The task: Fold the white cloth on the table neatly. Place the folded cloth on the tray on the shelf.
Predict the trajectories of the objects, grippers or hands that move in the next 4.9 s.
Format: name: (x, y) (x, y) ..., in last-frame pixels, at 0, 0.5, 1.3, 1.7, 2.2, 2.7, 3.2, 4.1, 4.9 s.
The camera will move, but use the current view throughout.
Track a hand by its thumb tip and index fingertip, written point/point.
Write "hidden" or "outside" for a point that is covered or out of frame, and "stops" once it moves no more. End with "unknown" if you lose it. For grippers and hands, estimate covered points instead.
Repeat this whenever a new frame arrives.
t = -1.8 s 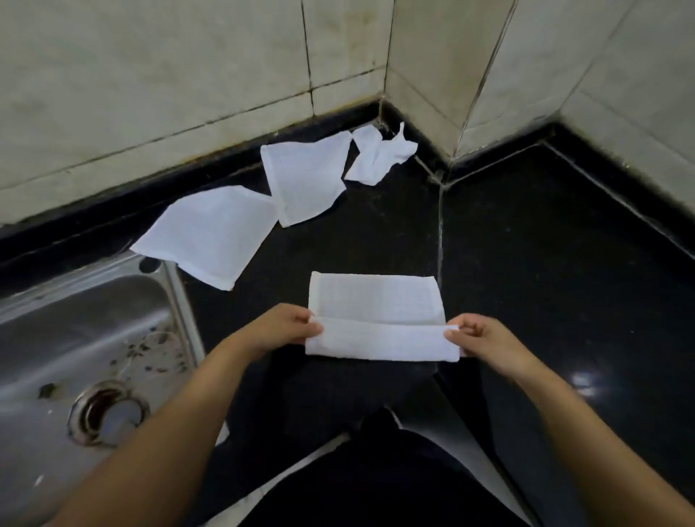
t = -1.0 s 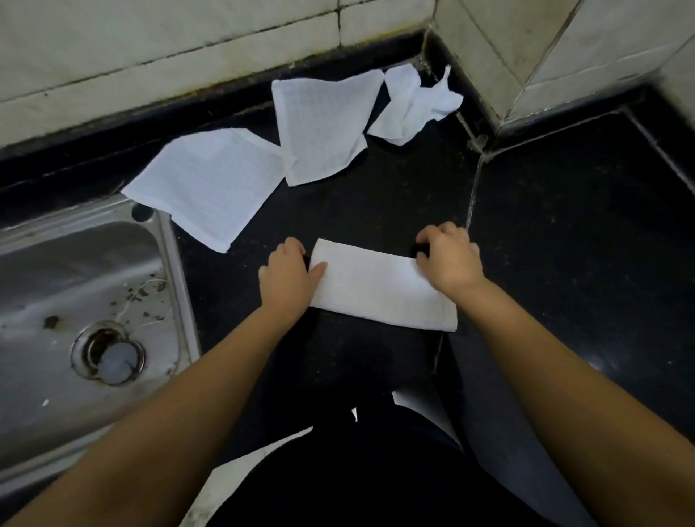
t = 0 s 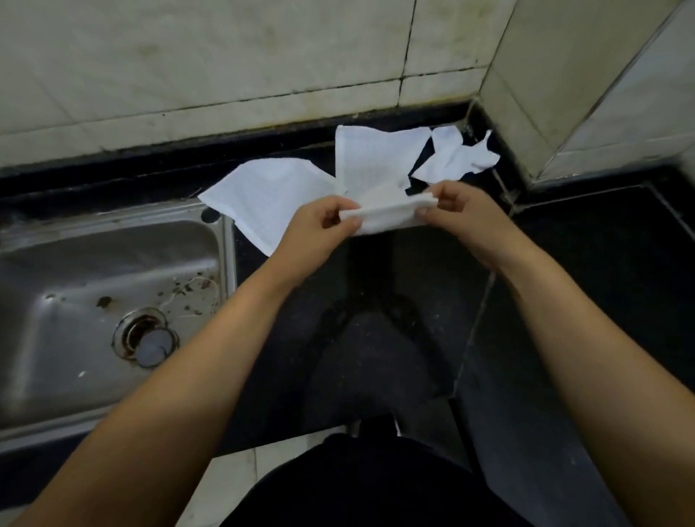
white square cloth: (388, 213) (385, 313) (385, 305) (380, 310) (422, 314) outside hidden hidden hidden
left hand: (358, 220)/(363, 212) (358, 310)/(360, 309) (362, 306)/(349, 316) (358, 294)/(336, 297) (394, 303)/(396, 295) outside unknown
right hand: (415, 212)/(418, 206) (407, 315)/(407, 314) (413, 294)/(419, 304) (406, 296)/(425, 296) (443, 322)/(445, 315) outside unknown

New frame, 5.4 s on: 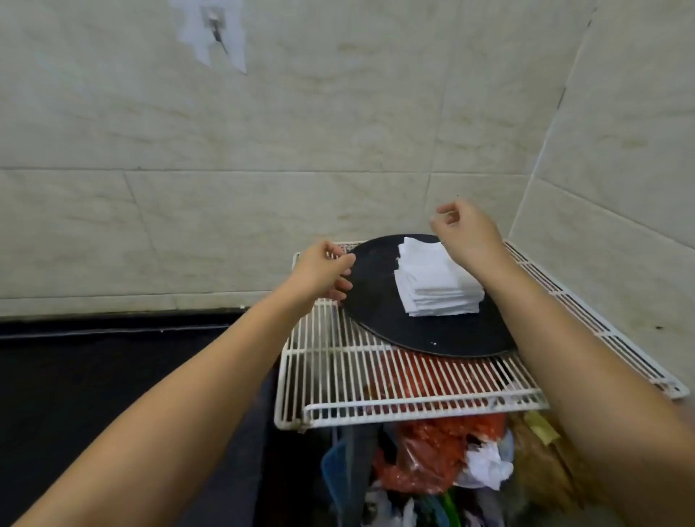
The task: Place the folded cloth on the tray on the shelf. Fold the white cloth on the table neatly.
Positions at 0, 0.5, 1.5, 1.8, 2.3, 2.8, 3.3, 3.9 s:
left hand: (351, 253)/(343, 255) outside unknown
right hand: (436, 216)/(437, 210) outside outside outside unknown

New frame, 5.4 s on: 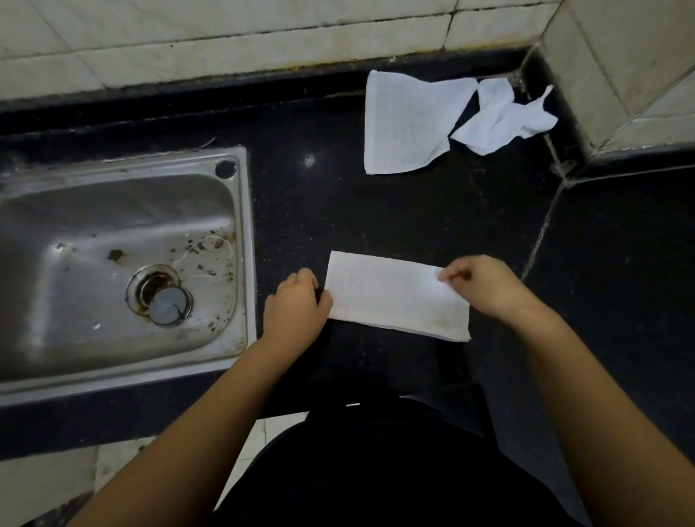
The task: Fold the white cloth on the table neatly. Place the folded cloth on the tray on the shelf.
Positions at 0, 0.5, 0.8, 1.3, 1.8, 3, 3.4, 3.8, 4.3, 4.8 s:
white square cloth: (397, 294) (393, 297) (426, 292) (432, 292) (431, 298) outside hidden hidden hidden hidden
left hand: (325, 288)/(316, 285) (331, 294)/(327, 293) (382, 278)/(383, 257) (468, 330)/(473, 311) (409, 278)/(393, 272) outside outside unknown
right hand: (456, 275)/(435, 276) (341, 247)/(331, 246) (410, 242)/(408, 241) (479, 278)/(459, 276) (456, 289)/(477, 284) outside unknown

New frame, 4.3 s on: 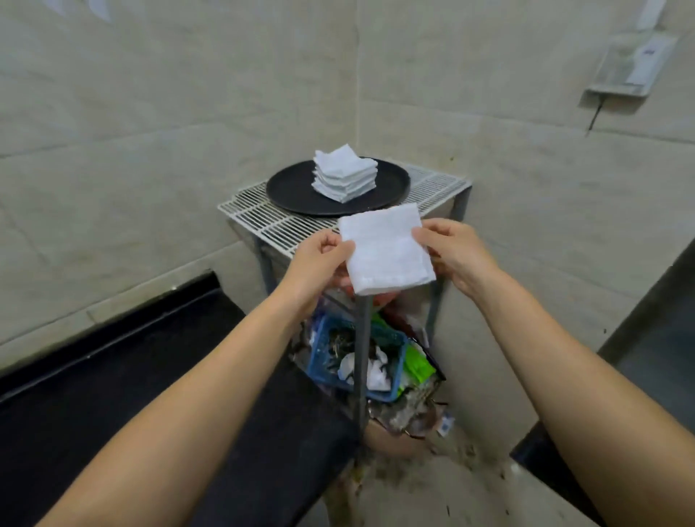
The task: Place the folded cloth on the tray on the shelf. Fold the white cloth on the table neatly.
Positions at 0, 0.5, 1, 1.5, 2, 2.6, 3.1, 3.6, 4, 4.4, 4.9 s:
white square cloth: (386, 249) (357, 141) (346, 158) (358, 152) hidden hidden hidden hidden hidden hidden hidden
left hand: (351, 243)/(345, 251) (332, 145)/(330, 148) (322, 168)/(321, 171) (253, 200)/(257, 203) outside unknown
right hand: (412, 230)/(406, 229) (364, 135)/(360, 137) (349, 159)/(346, 159) (293, 144)/(284, 141) outside unknown

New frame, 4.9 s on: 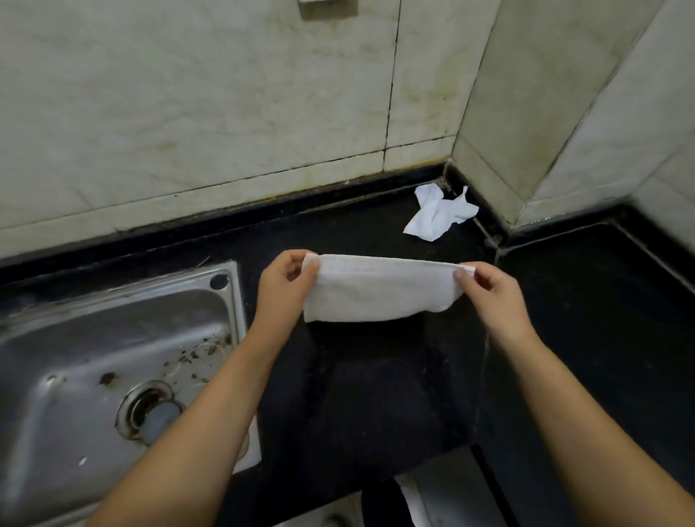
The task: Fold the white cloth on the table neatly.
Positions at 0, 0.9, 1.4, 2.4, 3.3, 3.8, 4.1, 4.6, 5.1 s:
white square cloth: (384, 288) (377, 385) (377, 364) (377, 349) (386, 332) (382, 343) (379, 346) (379, 348) (378, 339)
left hand: (315, 258)/(319, 254) (314, 413)/(316, 416) (318, 333)/(318, 337) (413, 318)/(419, 304) (366, 269)/(371, 269) (354, 353)/(362, 349) (358, 375)/(362, 356) (354, 325)/(349, 335) (352, 318)/(335, 319)
right hand: (456, 270)/(447, 269) (448, 412)/(450, 423) (433, 336)/(434, 340) (433, 316)/(436, 309) (412, 268)/(406, 263) (413, 359)/(406, 354) (406, 377)/(399, 364) (406, 332)/(406, 335) (403, 321)/(415, 321)

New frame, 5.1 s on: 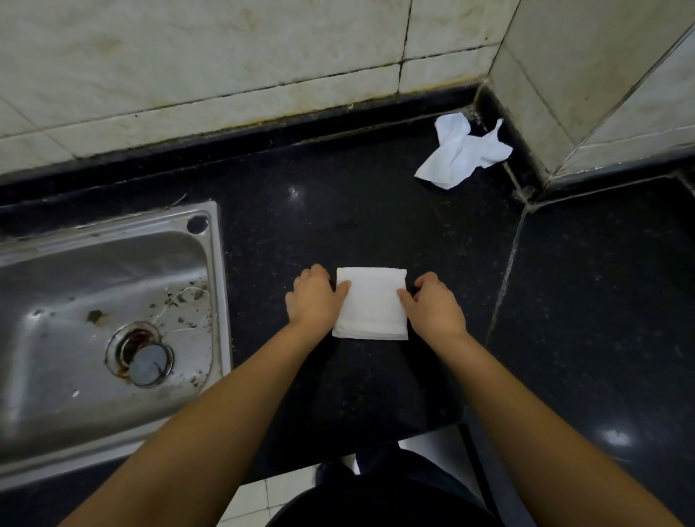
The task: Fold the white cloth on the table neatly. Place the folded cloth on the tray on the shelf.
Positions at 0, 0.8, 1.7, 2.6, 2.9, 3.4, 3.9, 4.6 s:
white square cloth: (371, 303) (394, 340) hidden hidden hidden hidden hidden hidden
left hand: (344, 278)/(326, 276) (369, 329)/(368, 311) unknown
right hand: (402, 286)/(416, 285) (424, 355)/(422, 346) unknown

